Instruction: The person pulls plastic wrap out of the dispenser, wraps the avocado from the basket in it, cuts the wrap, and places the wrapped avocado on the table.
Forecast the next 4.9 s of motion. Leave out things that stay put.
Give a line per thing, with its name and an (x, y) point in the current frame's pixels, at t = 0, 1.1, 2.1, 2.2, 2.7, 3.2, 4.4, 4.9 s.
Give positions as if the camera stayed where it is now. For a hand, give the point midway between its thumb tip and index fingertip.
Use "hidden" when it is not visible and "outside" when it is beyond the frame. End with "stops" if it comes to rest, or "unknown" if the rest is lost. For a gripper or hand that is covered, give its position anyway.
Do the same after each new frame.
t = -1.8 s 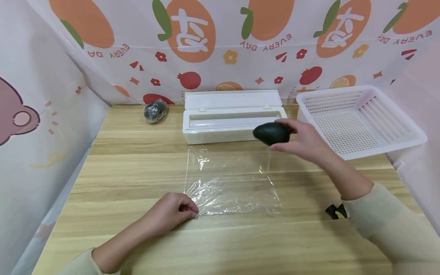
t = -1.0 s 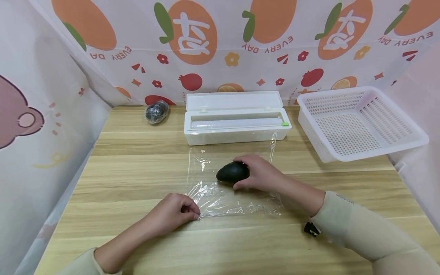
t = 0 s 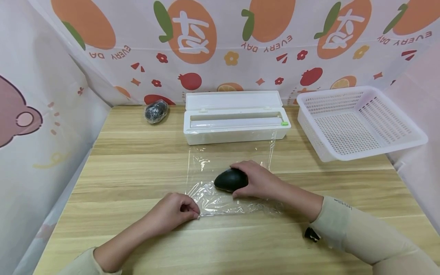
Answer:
clear plastic wrap sheet: (231, 177) (232, 171) (236, 168) (236, 168) (237, 168) (236, 166) (234, 161) (234, 159)
left hand: (186, 218) (188, 199) (212, 176) (212, 176) (212, 177) (211, 177) (218, 178) (222, 173)
right hand: (220, 182) (220, 183) (220, 180) (222, 180) (239, 217) (233, 192) (225, 172) (229, 166)

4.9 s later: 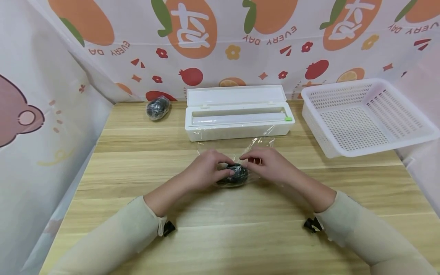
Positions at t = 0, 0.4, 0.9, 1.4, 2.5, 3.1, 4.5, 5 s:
dark green avocado: (232, 175) (230, 174) (231, 174) (231, 169) (231, 164) (231, 159) (231, 151) (231, 148)
clear plastic wrap sheet: (235, 156) (235, 154) (235, 154) (235, 153) (235, 151) (235, 148) (234, 145) (234, 144)
left hand: (223, 171) (222, 166) (222, 165) (215, 168) (218, 163) (217, 155) (219, 150) (218, 149)
right hand: (230, 164) (224, 176) (223, 174) (222, 169) (225, 167) (223, 159) (226, 151) (225, 147)

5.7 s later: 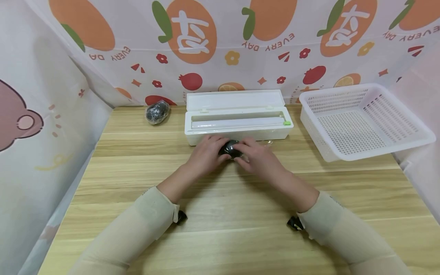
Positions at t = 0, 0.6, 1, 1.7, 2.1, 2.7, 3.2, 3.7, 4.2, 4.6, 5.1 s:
left hand: (218, 148) (217, 149) (216, 149) (206, 148) (212, 147) stops
right hand: (222, 153) (224, 151) (223, 152) (223, 149) (231, 143) (233, 146) (233, 145) (256, 134) (268, 123) stops

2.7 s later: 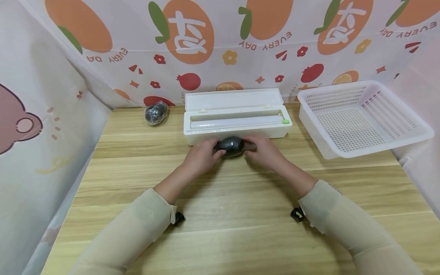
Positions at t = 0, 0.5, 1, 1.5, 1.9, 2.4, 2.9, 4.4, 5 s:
right hand: (232, 146) (232, 145) (255, 133) (266, 122) (266, 120) stops

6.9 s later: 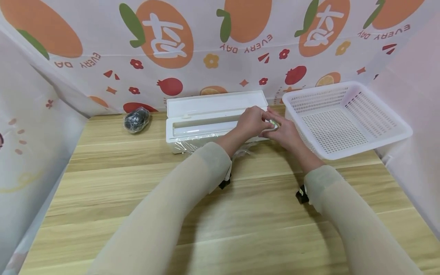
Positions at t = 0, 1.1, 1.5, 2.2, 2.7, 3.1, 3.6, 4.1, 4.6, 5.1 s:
green slide cutter tab: (272, 124) (269, 124) (264, 125) (261, 126) (249, 128) (239, 129) (230, 129) (226, 131) (211, 131) (197, 133)
left hand: (262, 125) (258, 126) (253, 127) (249, 128) (238, 129) (227, 130) (218, 131) (214, 132) (200, 134) (185, 135)

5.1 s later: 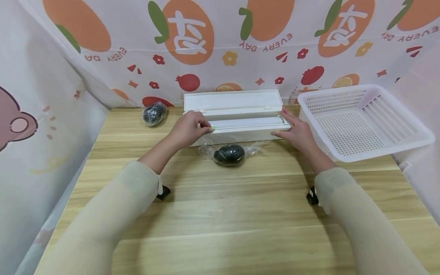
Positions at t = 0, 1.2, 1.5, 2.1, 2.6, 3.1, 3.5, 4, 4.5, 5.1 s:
clear plastic wrap sheet: (232, 148) (232, 148) (232, 148) (234, 150) (236, 150) (237, 157) (236, 159) (235, 162) (233, 161) (231, 154)
green slide cutter tab: (212, 129) (188, 129) (188, 126) (186, 129) stops
left hand: (201, 131) (173, 130) (180, 124) (218, 146) (218, 146) (219, 153) (217, 158) (211, 162) (209, 167) (212, 159)
right hand: (265, 121) (265, 121) (265, 121) (264, 122) (262, 138) (252, 155) (231, 156) (229, 163) (228, 160) (228, 157)

